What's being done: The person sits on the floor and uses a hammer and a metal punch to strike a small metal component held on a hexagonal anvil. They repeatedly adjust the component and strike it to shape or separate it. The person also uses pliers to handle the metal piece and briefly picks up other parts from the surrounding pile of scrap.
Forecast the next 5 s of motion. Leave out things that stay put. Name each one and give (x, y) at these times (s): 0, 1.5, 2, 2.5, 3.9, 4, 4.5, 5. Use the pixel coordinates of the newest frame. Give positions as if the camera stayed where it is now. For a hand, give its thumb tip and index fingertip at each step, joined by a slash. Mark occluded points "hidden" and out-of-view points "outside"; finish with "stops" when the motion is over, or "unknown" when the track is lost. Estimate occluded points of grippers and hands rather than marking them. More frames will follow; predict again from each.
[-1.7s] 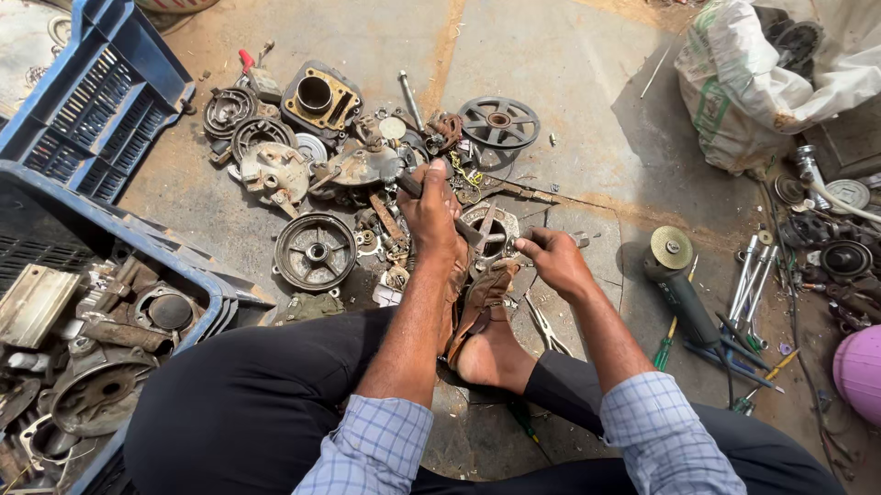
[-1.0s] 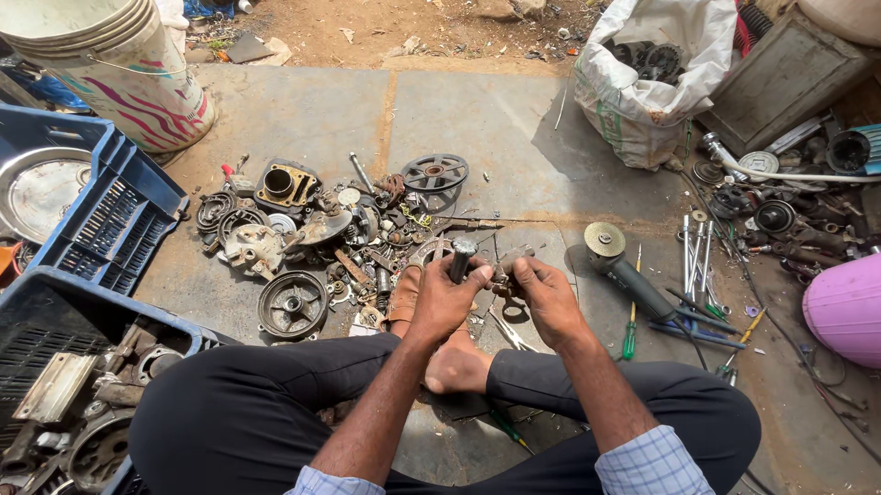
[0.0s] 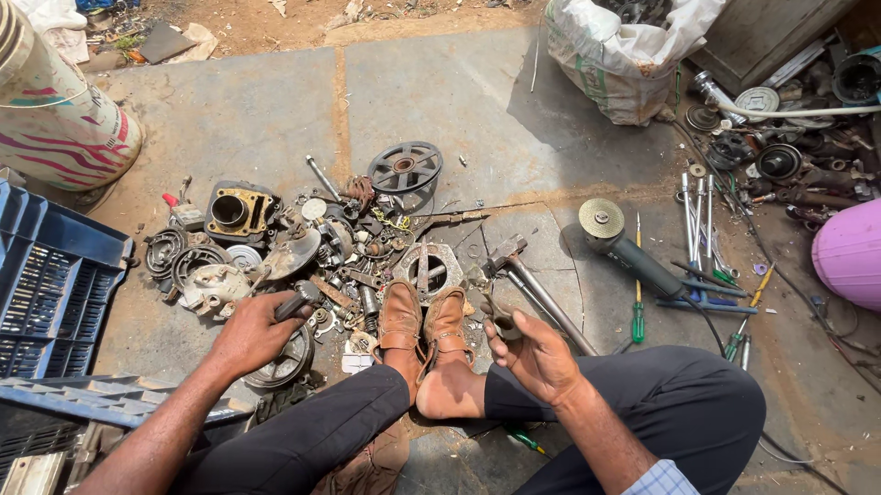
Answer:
steel chisel punch with mushroomed head: (290, 305) hidden hidden hidden (335, 323) (333, 314) (234, 313) (190, 339)
small metal component with tangled wire: (498, 313) outside outside hidden hidden hidden hidden hidden
small dark metal piece: hidden hidden hidden outside (491, 324) (497, 324) (453, 289) hidden
right hand: (519, 313)/(486, 309) outside outside outside (482, 319)/(482, 321) (487, 329)/(489, 325) (466, 297)/(446, 290) (434, 280)/(424, 275)

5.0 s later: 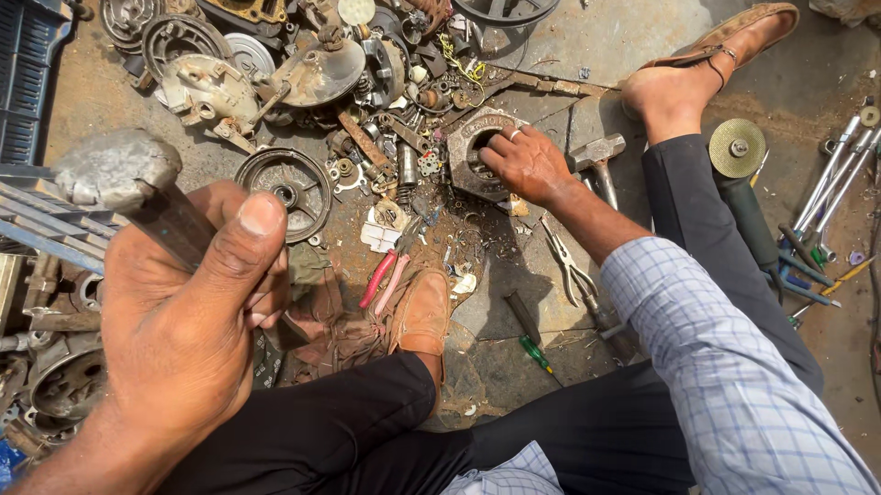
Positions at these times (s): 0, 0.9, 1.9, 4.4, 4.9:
steel chisel punch with mushroomed head: (186, 237) (178, 207) (150, 222) hidden hidden
small dark metal piece: hidden hidden (523, 227) outside outside
short flat metal strip: (461, 153) (424, 167) hidden hidden hidden
left hand: (260, 208)/(256, 264) (245, 169)/(253, 238) (208, 174)/(201, 242) unknown
right hand: (495, 166)/(485, 155) (429, 130)/(432, 132) (522, 233)/(523, 223) outside outside

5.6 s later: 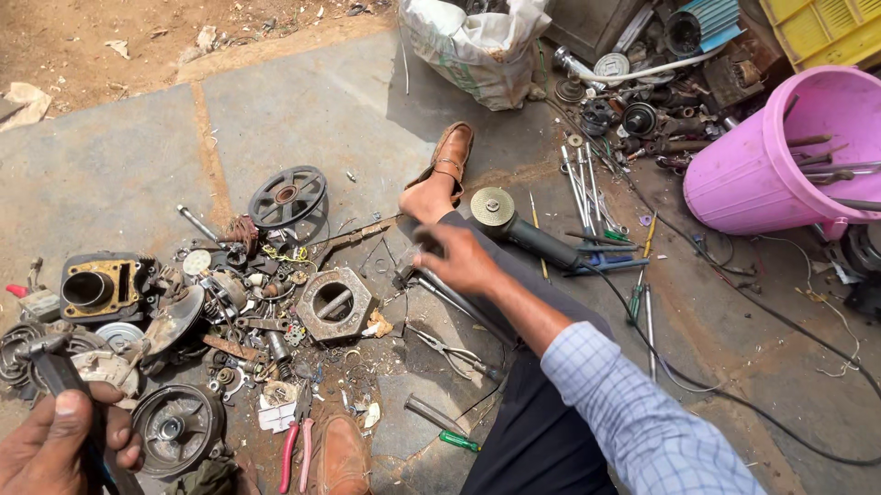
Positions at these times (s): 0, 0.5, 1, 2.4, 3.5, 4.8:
steel chisel punch with mushroomed head: (76, 406) (79, 424) (40, 462) (127, 427) (411, 373) (391, 381)
round silver brake plate with lever: (173, 319) (173, 319) (173, 319) (173, 319) (173, 319) (144, 272)
left hand: (73, 390)/(110, 392) (63, 403)/(113, 414) (113, 420)/(88, 460) (163, 382)/(164, 426) (234, 374)/(204, 356) (96, 267)/(97, 276)
right hand: (425, 256)/(426, 233) (415, 395)/(412, 374) (410, 386)/(405, 363) (405, 382)/(400, 361) (417, 403)/(423, 404) (401, 406)/(415, 389)

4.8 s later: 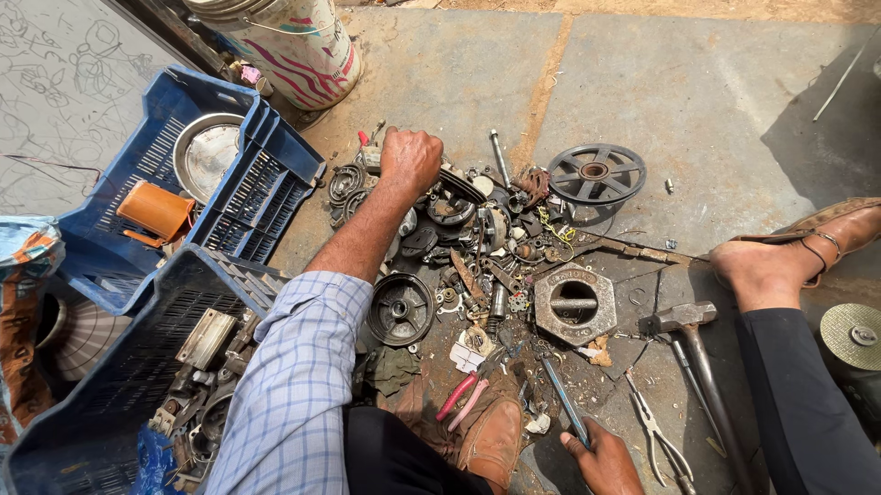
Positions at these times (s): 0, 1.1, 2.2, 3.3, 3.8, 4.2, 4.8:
steel chisel punch with mushroomed head: (567, 403) (545, 414) (572, 400) (569, 391) (568, 392) (569, 392) (585, 375)
round silver brake plate with lever: (456, 184) (455, 154) (491, 175) stops
curved brake shoe: hidden hidden hidden hidden (463, 210) (461, 217) (477, 293)
left hand: (426, 159)/(422, 166) (425, 136)/(428, 136) (409, 252)/(404, 239) (451, 203)/(451, 195) (458, 208)/(466, 195) (445, 229)/(453, 214) (464, 317)/(472, 300)
right hand: (565, 436)/(584, 428) (561, 450)/(573, 443) (582, 434)/(597, 452) (579, 461)/(593, 458) (579, 462)/(591, 458) (579, 464)/(590, 461) (549, 436)/(572, 396)

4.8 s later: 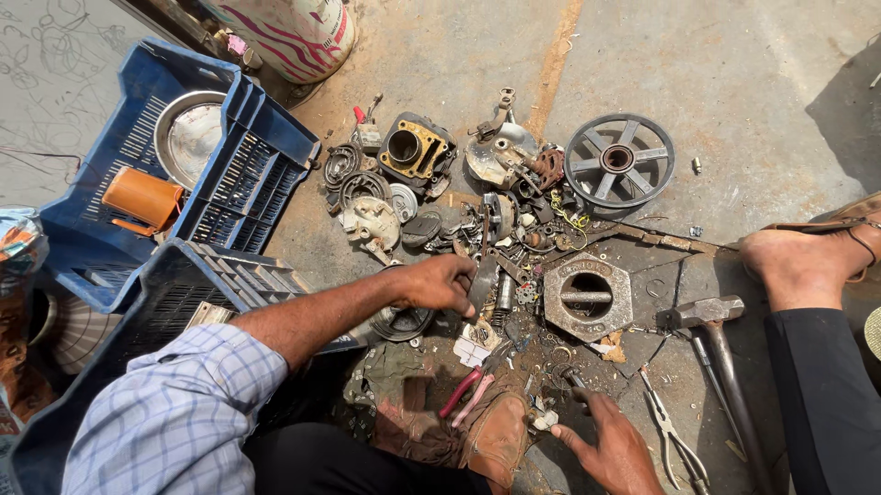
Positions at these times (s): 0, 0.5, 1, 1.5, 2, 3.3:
curved brake shoe: (482, 285) (547, 427) (563, 418) (588, 404) (590, 404) (614, 379)
curved brake shoe: (463, 227) (455, 219) (462, 211) (557, 426) (559, 422) (593, 423)
left hand: (467, 312)/(477, 292) (453, 239)/(457, 230) (464, 193)/(457, 192) (567, 387)/(561, 376) (431, 254)/(431, 238) (533, 373)/(540, 345)
right hand: (557, 434)/(581, 391) (535, 449)/(552, 417) (544, 439)/(566, 428) (575, 422)/(558, 397) (563, 410)/(565, 406) (608, 394)/(594, 374)

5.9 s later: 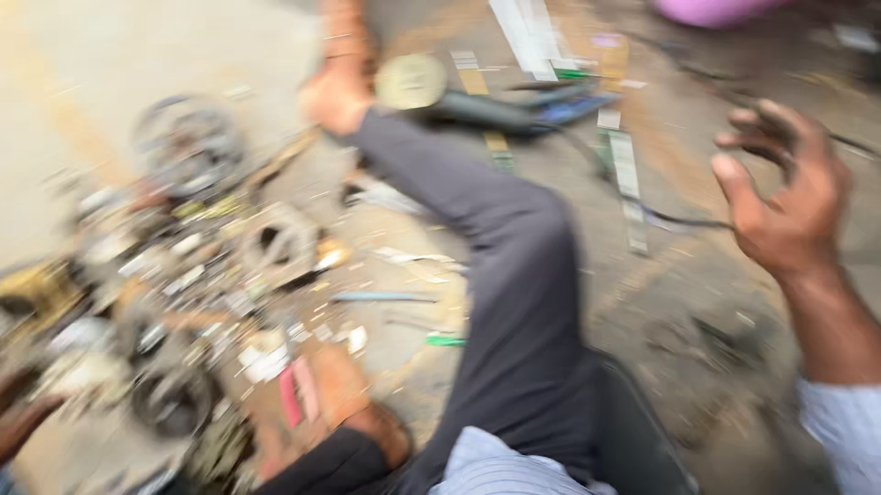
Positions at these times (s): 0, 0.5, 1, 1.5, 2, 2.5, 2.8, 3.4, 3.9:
rusty flat metal bar: (179, 322) (179, 322) (179, 322) (179, 322) (179, 322) (179, 322) (192, 322) (143, 327) (91, 274)
left hand: (71, 393)/(54, 366) (57, 412)/(39, 394) (138, 362)/(132, 359) (130, 334)/(115, 345) (175, 360)/(147, 350) (200, 310)/(193, 305) (195, 306)/(190, 306) (146, 319)/(143, 309) (129, 277)/(123, 259)
right hand: (725, 170)/(764, 126) (388, 309)/(368, 288) (438, 276)/(434, 255) (443, 271)/(444, 250) (431, 274)/(432, 253) (435, 275)/(437, 254) (429, 277)/(429, 257) (424, 278)/(423, 257) (439, 274)/(439, 254)

